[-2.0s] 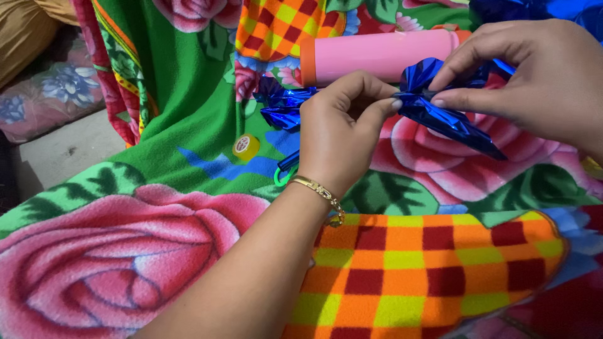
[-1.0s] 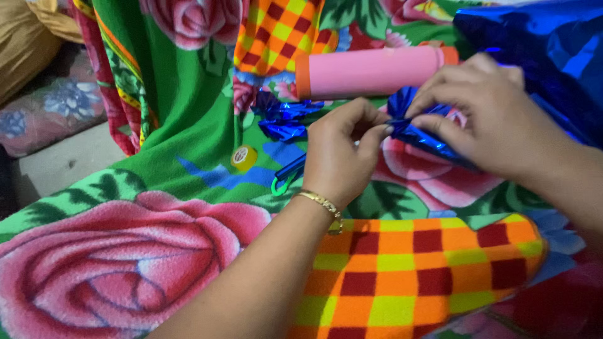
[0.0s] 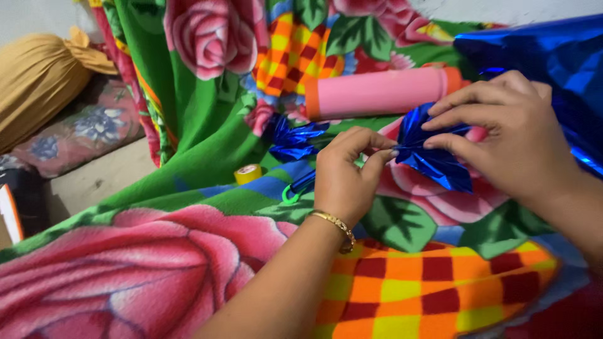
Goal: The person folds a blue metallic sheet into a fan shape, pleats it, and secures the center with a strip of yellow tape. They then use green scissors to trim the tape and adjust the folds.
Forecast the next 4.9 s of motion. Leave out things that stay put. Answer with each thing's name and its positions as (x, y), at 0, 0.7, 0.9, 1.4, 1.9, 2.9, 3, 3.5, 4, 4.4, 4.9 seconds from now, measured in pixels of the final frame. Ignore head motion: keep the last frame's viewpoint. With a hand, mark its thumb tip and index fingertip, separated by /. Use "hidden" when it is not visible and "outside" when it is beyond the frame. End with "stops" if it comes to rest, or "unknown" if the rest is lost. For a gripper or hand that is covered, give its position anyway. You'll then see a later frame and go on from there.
pleated blue foil fan: (426, 149) (385, 120) (411, 126) (400, 143) (392, 141) (281, 109) stops
folded blue metallic sheet: (305, 181) (305, 181) (305, 181) (305, 181) (305, 181) (312, 188) (349, 181) (407, 152) (385, 159) (378, 169) (375, 160)
left hand: (390, 154)/(388, 146) (364, 153)/(371, 161) (392, 159)/(400, 168) (366, 145)/(372, 148) (361, 158)/(350, 148) (233, 67)/(227, 63) (276, 65)/(267, 72) (404, 137)/(385, 131) (377, 148)/(376, 154) (355, 158)/(355, 159) (350, 175)/(334, 132)
right hand: (433, 148)/(434, 129) (437, 147)/(423, 108) (431, 141)/(423, 131) (423, 147)/(419, 139) (409, 161)/(400, 160) (351, 179)/(328, 168) (355, 185)/(342, 175) (402, 154)/(396, 150) (388, 164)/(391, 156) (400, 197)/(388, 191) (410, 182)/(388, 177)

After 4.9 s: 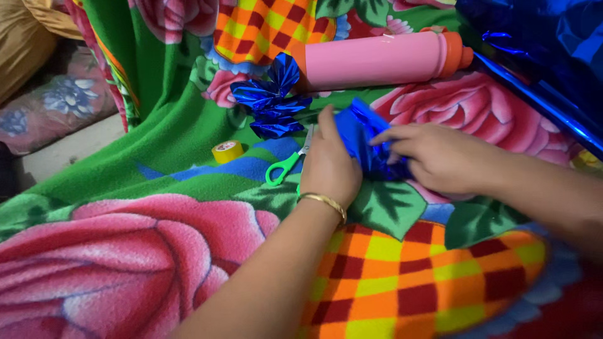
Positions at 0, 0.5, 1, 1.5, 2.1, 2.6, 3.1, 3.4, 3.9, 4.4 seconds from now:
folded blue metallic sheet: (369, 141) (377, 137) (393, 134) (386, 133) (384, 135) (395, 129) (419, 189) (392, 180) (386, 192) (380, 195)
left hand: (345, 159)/(327, 112) (366, 165)/(361, 151) (386, 204)/(380, 178) (382, 179)/(371, 177) (379, 178)/(367, 171) (384, 181)/(383, 171) (386, 154)/(377, 151) (372, 148)/(372, 143) (359, 166)/(373, 165) (375, 167)/(371, 154)
right hand: (409, 166)/(385, 160) (409, 152)/(396, 124) (404, 204)/(398, 185) (395, 183)/(395, 178) (399, 190)/(391, 178) (397, 175)/(395, 164) (410, 150)/(407, 155) (398, 157)/(399, 147) (406, 171)/(401, 160) (388, 163)/(393, 156)

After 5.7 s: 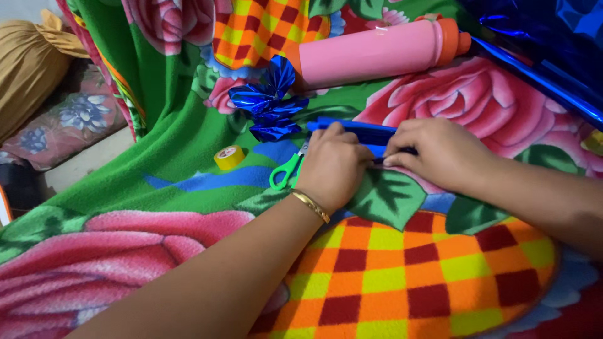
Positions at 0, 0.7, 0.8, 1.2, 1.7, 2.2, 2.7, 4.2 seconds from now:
folded blue metallic sheet: (372, 138) (360, 129) (360, 127) (364, 130) (359, 131) (365, 134) (428, 190) (398, 182)
left hand: (365, 162)/(369, 161) (361, 162)/(338, 143) (362, 162)/(338, 144) (356, 158)/(359, 159) (364, 165)/(368, 164) (366, 157)/(369, 156) (404, 156)/(395, 156) (368, 154)/(382, 150)
right hand: (389, 166)/(391, 157) (384, 159)/(381, 145) (382, 158)/(379, 147) (389, 166)/(384, 156) (390, 161)/(388, 149) (397, 155)/(394, 147) (442, 158)/(441, 159) (417, 154)/(399, 149)

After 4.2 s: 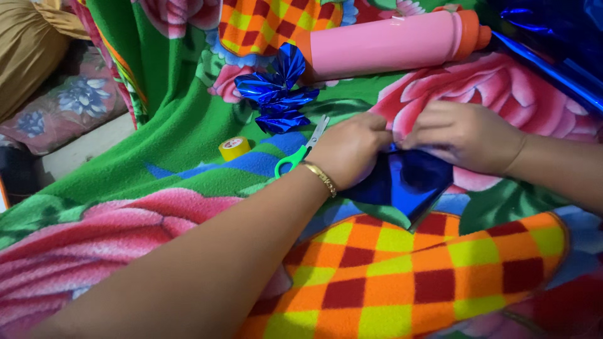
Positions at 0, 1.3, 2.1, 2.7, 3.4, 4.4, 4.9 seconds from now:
folded blue metallic sheet: (405, 179) (404, 182) (382, 120) (387, 116) (383, 126) (425, 165) (408, 150)
left hand: (376, 149)/(390, 146) (382, 155)/(383, 144) (378, 146)/(379, 145) (373, 141)/(363, 126) (373, 149)/(381, 147) (387, 156)/(395, 145) (372, 133)/(384, 129)
right hand: (425, 152)/(408, 145) (408, 157)/(409, 147) (409, 153)/(413, 142) (404, 140)/(403, 128) (407, 149)/(403, 142) (446, 152)/(440, 152) (416, 137)/(405, 124)

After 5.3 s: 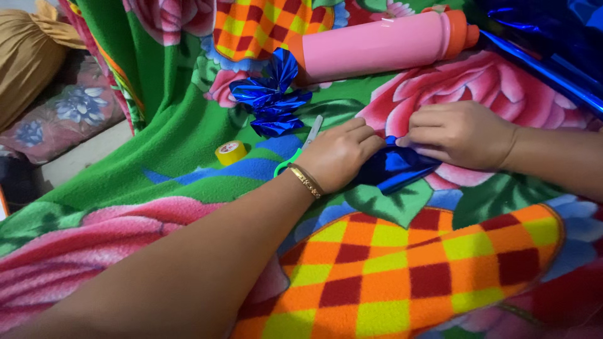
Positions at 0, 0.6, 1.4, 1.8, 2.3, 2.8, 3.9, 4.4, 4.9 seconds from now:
folded blue metallic sheet: (394, 165) (394, 171) (392, 166) (399, 175) (393, 143) (379, 135) (383, 120) (378, 117) (395, 163)
left hand: (369, 156)/(381, 143) (368, 166)/(386, 156) (373, 165)/(367, 136) (375, 177)/(361, 147) (370, 110)/(362, 91) (364, 155)/(364, 145) (370, 146)/(367, 145) (369, 146)/(365, 148) (379, 163)/(379, 155)
right hand: (421, 156)/(401, 142) (432, 162)/(400, 154) (409, 160)/(407, 150) (410, 168)/(409, 158) (409, 113)/(399, 102) (399, 153)/(396, 140) (398, 154)/(391, 148) (394, 151)/(396, 143) (401, 160)/(402, 159)

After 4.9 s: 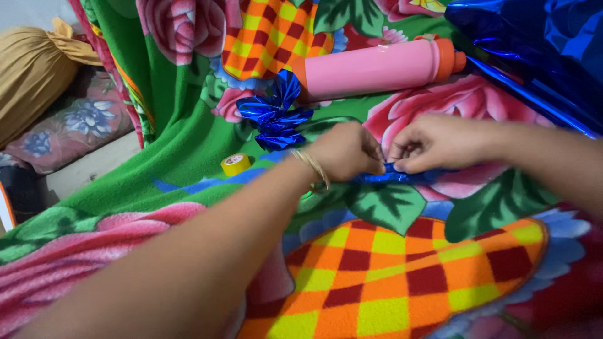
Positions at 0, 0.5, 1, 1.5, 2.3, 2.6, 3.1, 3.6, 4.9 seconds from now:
folded blue metallic sheet: (392, 174) (386, 173) (393, 185) (397, 196) (377, 189) (398, 179) (394, 178) (384, 86) (377, 145)
left hand: (377, 173)/(376, 166) (371, 162)/(372, 157) (367, 183)/(374, 179) (370, 196)/(380, 188) (373, 184)/(362, 161) (373, 158)/(370, 159) (371, 162)/(371, 156) (372, 89)/(375, 75) (368, 153)/(361, 130)
right hand: (397, 171)/(399, 170) (393, 161)/(390, 154) (402, 182)/(398, 173) (416, 198)/(395, 188) (416, 196)/(394, 191) (394, 170)/(397, 165) (397, 171)/(397, 164) (398, 94)/(399, 83) (392, 155)/(389, 140)

